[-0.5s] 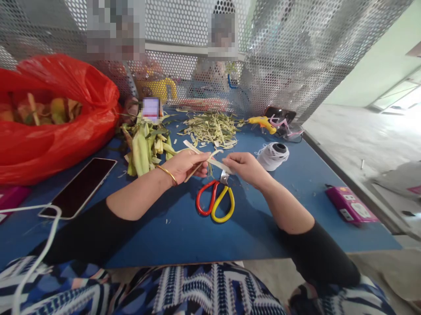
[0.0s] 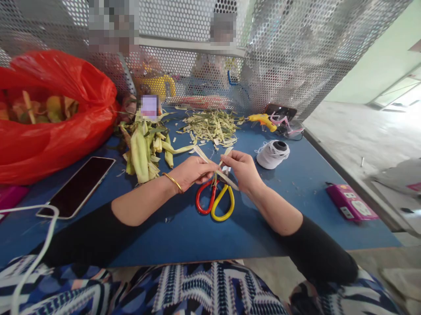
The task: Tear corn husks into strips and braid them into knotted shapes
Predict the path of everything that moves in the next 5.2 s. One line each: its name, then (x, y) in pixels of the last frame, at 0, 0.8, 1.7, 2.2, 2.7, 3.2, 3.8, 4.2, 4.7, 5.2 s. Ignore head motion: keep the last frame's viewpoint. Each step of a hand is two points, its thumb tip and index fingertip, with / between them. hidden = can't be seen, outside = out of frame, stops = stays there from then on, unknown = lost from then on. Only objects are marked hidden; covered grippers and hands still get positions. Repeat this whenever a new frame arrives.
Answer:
knotted pale corn husk strips: (218, 168) (214, 164) (219, 169) (220, 168) (212, 153) (211, 153) (213, 147) (210, 152) (214, 160) (215, 164)
left hand: (219, 168)/(215, 176) (219, 164)/(213, 171) (223, 163)/(222, 174) (222, 169)/(219, 178) (220, 155)/(216, 153) (222, 155)/(214, 153) (205, 154)/(213, 147) (217, 154)/(214, 155) (220, 153)/(218, 159) (225, 160)/(219, 166)
right hand: (217, 155)/(224, 165) (219, 164)/(228, 172) (234, 143)/(232, 154) (220, 154)/(226, 166) (210, 166)/(213, 177) (211, 165)/(215, 180) (219, 160)/(223, 173) (215, 163)/(221, 176) (222, 148)/(223, 156) (220, 150)/(225, 160)

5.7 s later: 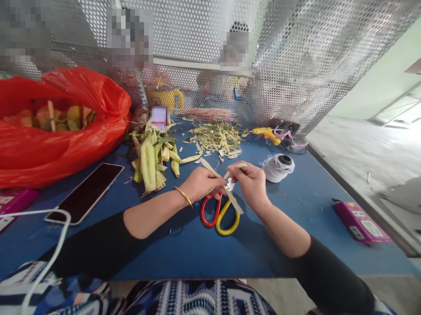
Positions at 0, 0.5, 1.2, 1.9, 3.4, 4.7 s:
knotted pale corn husk strips: (224, 183) (212, 168) (213, 168) (215, 169) (222, 166) (218, 164)
left hand: (234, 181)/(227, 187) (219, 166)/(219, 171) (221, 169)/(217, 171) (219, 167)/(217, 171) (220, 175)/(227, 162) (216, 164)/(219, 163)
right hand: (227, 166)/(229, 173) (215, 178)/(226, 189) (228, 169)/(228, 178) (216, 179)/(220, 192) (228, 168)/(223, 171) (238, 159)/(234, 161)

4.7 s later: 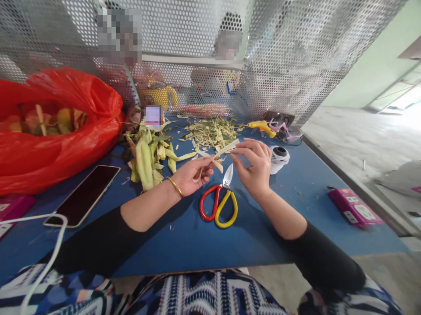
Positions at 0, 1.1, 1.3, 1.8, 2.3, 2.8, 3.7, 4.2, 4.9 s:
knotted pale corn husk strips: (214, 159) (214, 165) (216, 163) (222, 183) (215, 168) (211, 166) (213, 164) (212, 164) (215, 164)
left hand: (213, 160)/(216, 159) (220, 166)/(215, 164) (218, 165)/(219, 165) (232, 187)/(227, 198) (218, 171)/(219, 173) (221, 169)/(221, 167) (217, 169)/(218, 165) (218, 169)/(216, 168) (223, 170)/(218, 172)
right hand: (233, 153)/(230, 156) (216, 167)/(217, 176) (226, 158)/(221, 163) (216, 172)/(220, 177) (222, 168)/(222, 176) (208, 182)/(203, 185) (223, 163)/(227, 171) (221, 166)/(218, 171) (226, 160)/(224, 165)

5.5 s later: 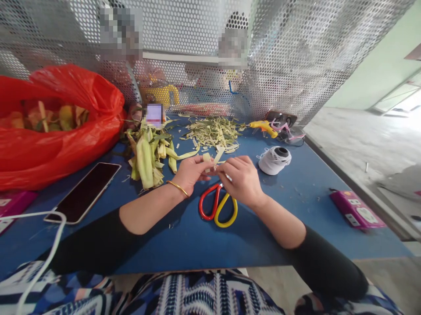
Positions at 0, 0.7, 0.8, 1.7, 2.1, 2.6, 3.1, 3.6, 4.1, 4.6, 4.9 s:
knotted pale corn husk strips: (212, 160) (217, 164) (217, 164) (217, 163) (218, 166) (219, 166) (220, 170) (225, 182) (227, 183) (222, 175) (218, 169)
left hand: (216, 164)/(214, 163) (226, 170)/(222, 169) (227, 172)/(222, 171) (227, 169)/(219, 170) (230, 172)/(222, 172) (231, 172)/(223, 174) (223, 178)/(223, 178) (229, 191)/(226, 194) (237, 191)/(226, 198) (227, 179)/(225, 185) (222, 175)/(224, 179)
right hand: (219, 169)/(218, 175) (215, 165)/(221, 169) (215, 165)/(224, 170) (223, 166)/(224, 177) (224, 171)/(226, 181) (225, 172)/(227, 181) (224, 173)/(226, 177) (219, 170)/(224, 175) (221, 163)/(225, 170) (225, 157)/(227, 166) (225, 164)/(230, 171)

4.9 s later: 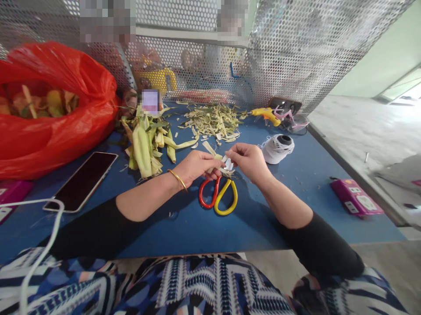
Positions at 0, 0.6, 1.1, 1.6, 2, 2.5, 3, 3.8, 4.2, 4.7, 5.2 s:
knotted pale corn husk strips: (218, 158) (214, 156) (211, 152) (212, 151) (213, 153) (218, 160) (221, 168) (216, 148) (214, 150) stops
left hand: (223, 164)/(224, 168) (220, 161)/(217, 164) (225, 151)/(214, 157) (222, 149)/(217, 152) (220, 154)/(214, 156) (221, 153)/(218, 164) (230, 174)/(220, 179) (224, 151)/(223, 151) (223, 151)/(220, 150) (214, 146)/(216, 149) (223, 152)/(217, 153)
right hand: (226, 153)/(231, 160) (208, 171)/(209, 174) (210, 171)/(213, 178) (221, 152)/(221, 153) (222, 156)/(227, 165) (221, 148)/(224, 158) (219, 154)/(218, 157) (212, 161)/(217, 171) (218, 166)/(222, 173) (220, 153)/(222, 155) (220, 157)/(223, 169)

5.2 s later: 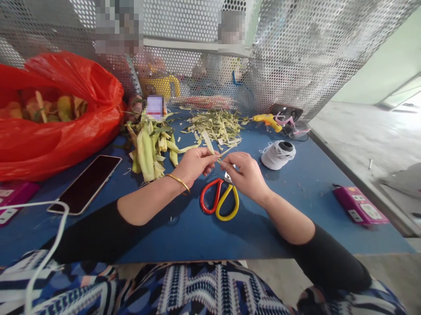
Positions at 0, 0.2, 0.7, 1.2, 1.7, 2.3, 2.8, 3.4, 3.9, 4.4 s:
knotted pale corn husk strips: (216, 157) (218, 158) (222, 167) (226, 175) (222, 168) (218, 153) (210, 159) (217, 152) (206, 157) (216, 179)
left hand: (225, 157)/(219, 159) (222, 154)/(217, 161) (225, 169)/(219, 174) (234, 180)/(221, 188) (225, 160)/(227, 173) (228, 159)/(224, 155) (216, 161)/(211, 157) (197, 145)/(218, 150) (213, 156)/(211, 159) (223, 188)/(217, 196)
right hand: (222, 163)/(225, 174) (223, 160)/(224, 170) (226, 154)/(229, 164) (221, 161)/(228, 168) (228, 146)/(228, 156) (226, 154)/(228, 164) (213, 169)/(220, 182) (229, 153)/(229, 161) (215, 170)/(217, 180) (212, 172)/(211, 173)

